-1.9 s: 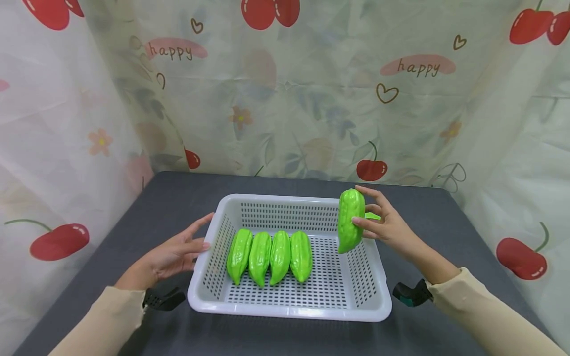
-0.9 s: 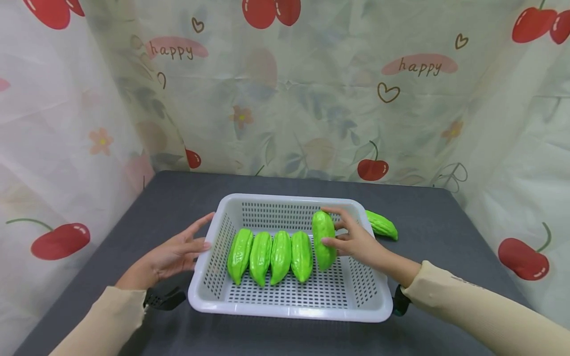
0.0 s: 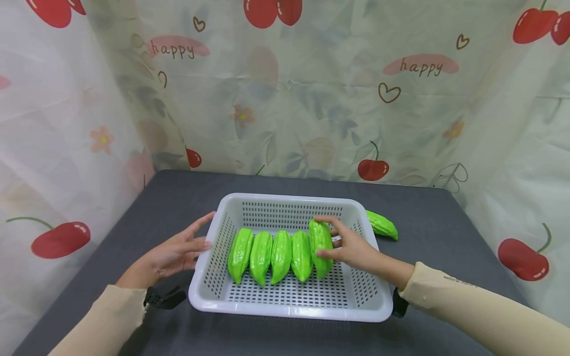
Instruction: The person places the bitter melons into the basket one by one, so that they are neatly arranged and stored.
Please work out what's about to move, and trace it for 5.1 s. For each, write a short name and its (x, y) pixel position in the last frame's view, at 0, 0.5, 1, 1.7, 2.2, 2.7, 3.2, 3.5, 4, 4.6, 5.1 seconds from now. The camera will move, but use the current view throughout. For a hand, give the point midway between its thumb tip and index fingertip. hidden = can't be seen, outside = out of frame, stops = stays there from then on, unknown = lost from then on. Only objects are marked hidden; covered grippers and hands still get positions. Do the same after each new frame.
green bitter melon: (322, 247) (324, 248) (322, 250) (323, 256) (323, 258) stops
right hand: (314, 233) (316, 234) (317, 235) (319, 241) (319, 245) (318, 245) (318, 245) (318, 245) (318, 245) (319, 241) (321, 231)

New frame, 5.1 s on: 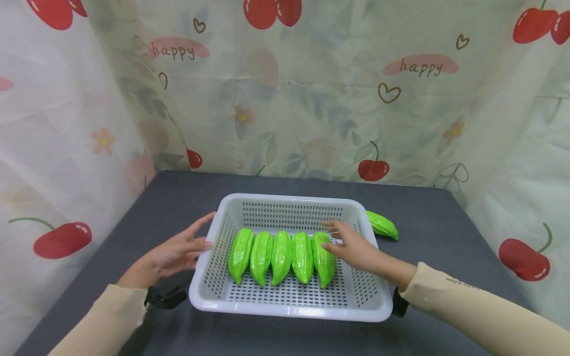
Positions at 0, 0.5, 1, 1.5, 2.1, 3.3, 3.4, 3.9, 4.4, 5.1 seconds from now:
green bitter melon: (381, 225) (381, 225) (381, 225) (381, 225) (381, 225) (381, 225) (380, 224) (380, 224) (381, 220) (388, 208)
right hand: (321, 232) (327, 227) (343, 222) (364, 189) (374, 181) (360, 211) (361, 212) (363, 216) (367, 213) (379, 198)

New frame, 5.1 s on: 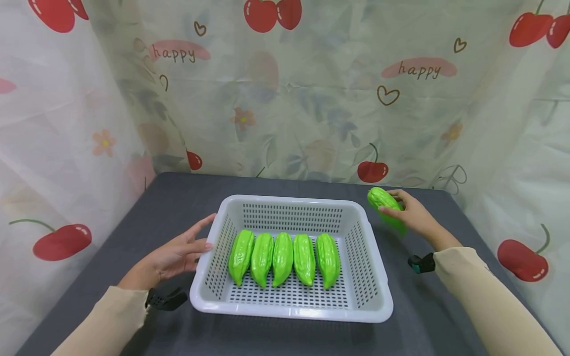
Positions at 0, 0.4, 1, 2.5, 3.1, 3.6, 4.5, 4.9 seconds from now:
green bitter melon: (387, 210) (397, 196) (392, 188) (359, 219) (352, 235) (348, 241) (344, 250) (344, 251)
right hand: (378, 199) (391, 186) (393, 185) (363, 210) (354, 219) (344, 224) (340, 233) (341, 235)

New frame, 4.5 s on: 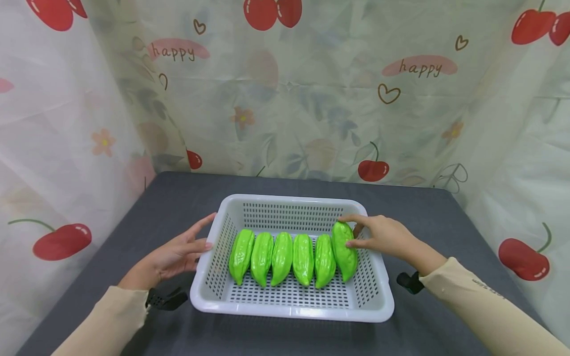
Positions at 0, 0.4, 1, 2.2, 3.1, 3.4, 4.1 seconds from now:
left hand: (216, 227) (216, 227) (216, 227) (215, 227) (216, 227) (216, 227) (207, 216)
right hand: (341, 232) (341, 235) (341, 237) (345, 242) (346, 241) (345, 235) (356, 215)

